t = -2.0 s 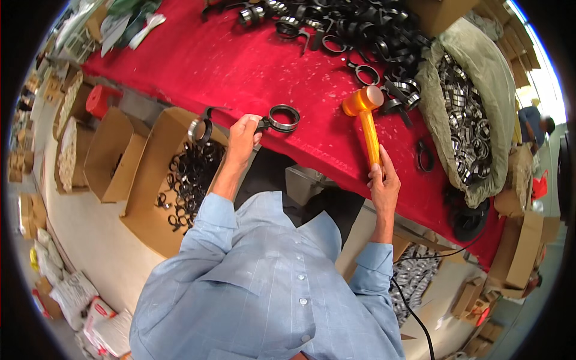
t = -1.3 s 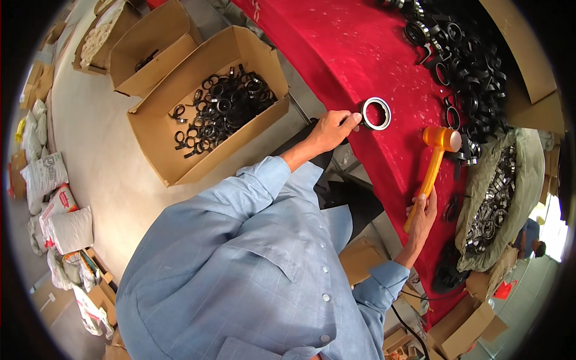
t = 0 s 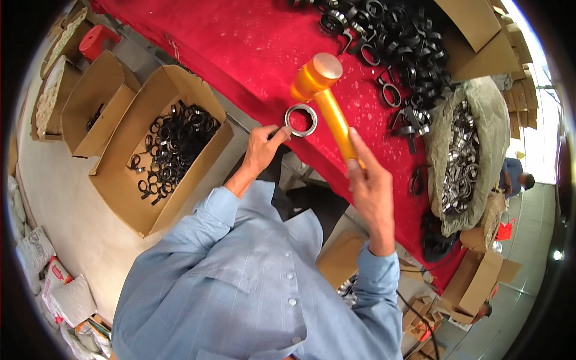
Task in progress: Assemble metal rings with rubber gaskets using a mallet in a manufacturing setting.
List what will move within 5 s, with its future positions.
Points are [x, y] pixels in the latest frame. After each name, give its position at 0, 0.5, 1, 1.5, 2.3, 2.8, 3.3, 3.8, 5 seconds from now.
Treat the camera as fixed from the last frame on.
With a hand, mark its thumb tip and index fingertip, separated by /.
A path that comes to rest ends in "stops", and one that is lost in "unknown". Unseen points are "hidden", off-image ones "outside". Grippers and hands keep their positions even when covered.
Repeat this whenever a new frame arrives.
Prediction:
orange mallet: [328, 103] [380, 101] [396, 130] [331, 159] [370, 102] [385, 110] [388, 113] [370, 102] [345, 98]
black clamp with metal ring: hidden hidden hidden hidden hidden hidden [174, 152] [158, 129] [277, 96]
left hand: [290, 126]/[287, 137] [285, 127]/[284, 138] [279, 128]/[279, 140] [286, 127]/[287, 137] [173, 153]/[168, 152] [176, 148]/[161, 138] [172, 149]/[167, 139] [162, 123]/[159, 114] [266, 108]/[266, 117]
right hand: [349, 167]/[352, 137] [388, 157]/[393, 133] [378, 188]/[394, 164] [332, 206]/[343, 185] [358, 141]/[377, 130] [367, 149]/[386, 138] [372, 151]/[390, 140] [358, 140]/[375, 127] [349, 149]/[361, 129]

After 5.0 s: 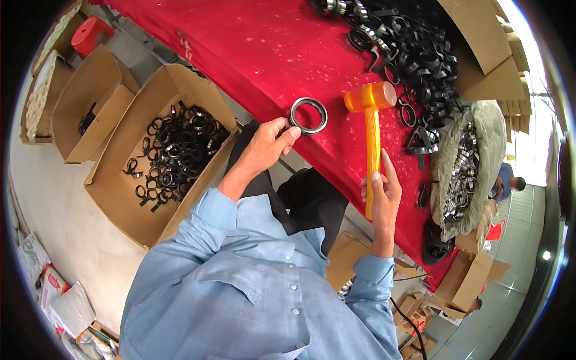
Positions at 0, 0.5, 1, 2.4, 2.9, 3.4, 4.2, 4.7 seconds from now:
orange mallet: [372, 121] [415, 154] [456, 118] [361, 140] [365, 139] [389, 107] [381, 138] [381, 139]
black clamp with metal ring: [308, 116] [310, 115] [309, 118] [306, 117] [304, 115] [301, 114] [384, 208] [370, 188]
left hand: [297, 128]/[294, 137] [301, 130]/[294, 147] [300, 128]/[293, 148] [295, 124]/[290, 145] [283, 122]/[289, 141] [293, 140]/[288, 146] [359, 217]/[354, 243] [344, 187]/[344, 219]
right hand: [375, 172]/[384, 152] [383, 214]/[403, 190] [416, 184]/[439, 157] [360, 195]/[367, 169] [364, 207]/[379, 178] [379, 174]/[393, 148] [379, 177]/[393, 165] [379, 177]/[392, 164]

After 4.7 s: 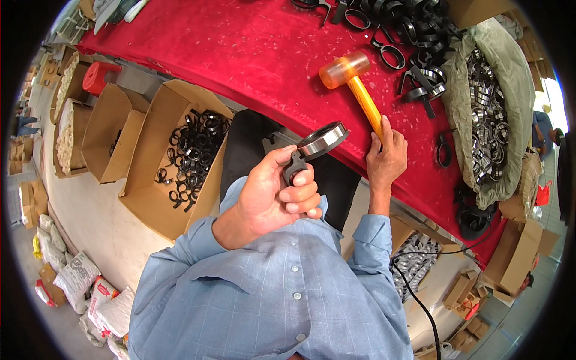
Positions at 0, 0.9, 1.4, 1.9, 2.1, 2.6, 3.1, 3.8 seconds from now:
black clamp with metal ring: [322, 141] [203, 129] [231, 118] [247, 119] [249, 122] [270, 134] [265, 137] [264, 141]
left hand: [290, 145]/[290, 182] [196, 145]/[203, 155] [211, 129]/[224, 159] [226, 131]/[237, 163] [228, 133]/[238, 166] [249, 146]/[263, 174] [250, 157]/[258, 183] [251, 160]/[256, 184]
right hand: [377, 135]/[386, 116] [373, 135]/[383, 118] [373, 135]/[384, 115] [376, 135]/[386, 116] [376, 136]/[387, 116] [291, 150]/[283, 150] [291, 151]/[284, 155] [291, 152]/[284, 158]

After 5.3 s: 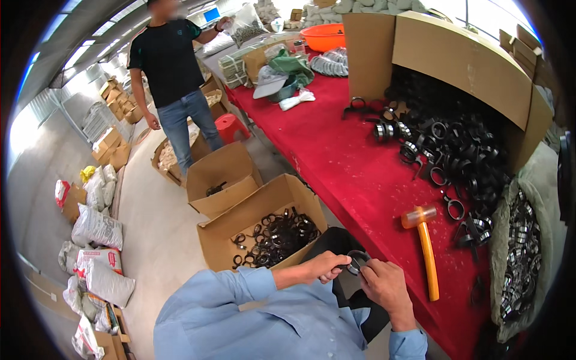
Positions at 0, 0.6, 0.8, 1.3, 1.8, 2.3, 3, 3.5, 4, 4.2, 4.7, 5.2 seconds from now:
orange mallet: [425, 238] [425, 238] [423, 234] [435, 230] [419, 247] [427, 253] [425, 257] [428, 252] [428, 249] [436, 238] [418, 215] [411, 199]
black clamp with metal ring: [358, 262] [375, 262] [367, 232] [369, 228] [369, 230] hidden hidden hidden hidden hidden hidden hidden
black clamp with metal ring: [380, 131] [380, 131] [380, 131] [380, 131] [380, 131] [380, 131] [378, 142] [381, 179] [373, 224] [372, 223] [371, 227] [372, 228]
black clamp with metal ring: [391, 130] [391, 130] [391, 130] [391, 130] [391, 130] [391, 130] [391, 130] [372, 172] stops
left hand: [350, 258]/[331, 269] [363, 251]/[349, 265] [357, 236]/[352, 253] [362, 237]/[357, 251] [359, 239]/[353, 253] [291, 206]/[288, 201] [380, 154]/[381, 129] [365, 196]/[366, 187] [360, 238]/[362, 236] [361, 236]/[361, 238] [365, 235]/[361, 243] [364, 234]/[363, 244]
right hand: [364, 277]/[368, 275] [403, 271]/[404, 263] [430, 257]/[442, 243] [431, 256]/[442, 238] [411, 270]/[422, 253] [427, 274]/[440, 264] [427, 280]/[441, 272] [429, 275]/[443, 269] [430, 281]/[440, 271] [421, 283]/[438, 262] [406, 274]/[428, 249] [421, 247]/[431, 223]

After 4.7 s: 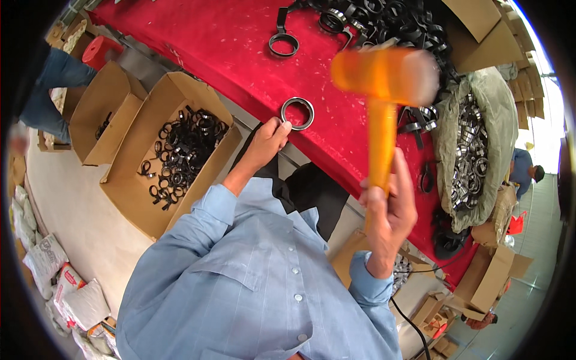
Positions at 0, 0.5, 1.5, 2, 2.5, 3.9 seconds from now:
orange mallet: [383, 108] [364, 83] [344, 134] [353, 135] [360, 132] [343, 129]
black clamp with metal ring: [284, 44] [284, 44] [284, 44] [284, 44] [284, 44] [289, 95]
left hand: [290, 125]/[287, 134] [289, 124]/[290, 136] [287, 123]/[288, 133] [284, 120]/[283, 133] [192, 98]/[197, 83] [276, 110]/[279, 125]
right hand: [374, 187]/[397, 153] [383, 147]/[393, 117] [362, 174]/[371, 150] [351, 184]/[363, 162] [363, 178]/[373, 159] [347, 181]/[359, 155]

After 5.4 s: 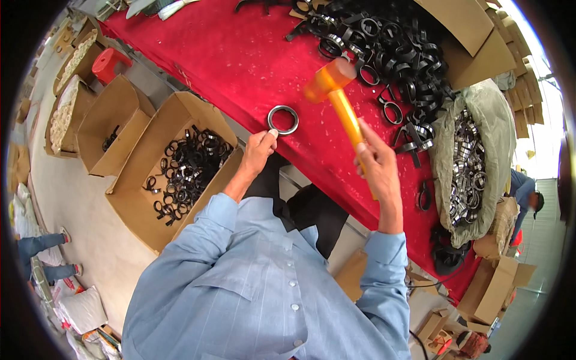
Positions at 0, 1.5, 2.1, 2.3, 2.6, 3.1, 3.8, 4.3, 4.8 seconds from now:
orange mallet: [342, 106] [359, 140] [350, 146] [351, 148] [346, 146] [436, 144] [309, 112] [352, 99] [355, 112]
black clamp with metal ring: [283, 120] [193, 171] hidden hidden hidden hidden hidden hidden hidden
black clamp with metal ring: [320, 22] [320, 22] [317, 23] [309, 36] [291, 107] [286, 127] [289, 126] [287, 126] [283, 127]
left hand: [274, 130]/[273, 146] [186, 167]/[176, 170] [290, 37]/[280, 31] [282, 47]/[276, 44] [267, 129]/[256, 130] [271, 139]/[268, 151] [278, 137]/[276, 149] [277, 137]/[275, 150] [273, 137]/[273, 150]
right hand: [360, 147]/[362, 121] [365, 182]/[376, 164] [356, 189]/[372, 172] [356, 189]/[373, 172] [357, 188]/[369, 172] [384, 210]/[406, 177] [337, 159]/[340, 130] [364, 144]/[368, 123] [356, 167]/[363, 143]

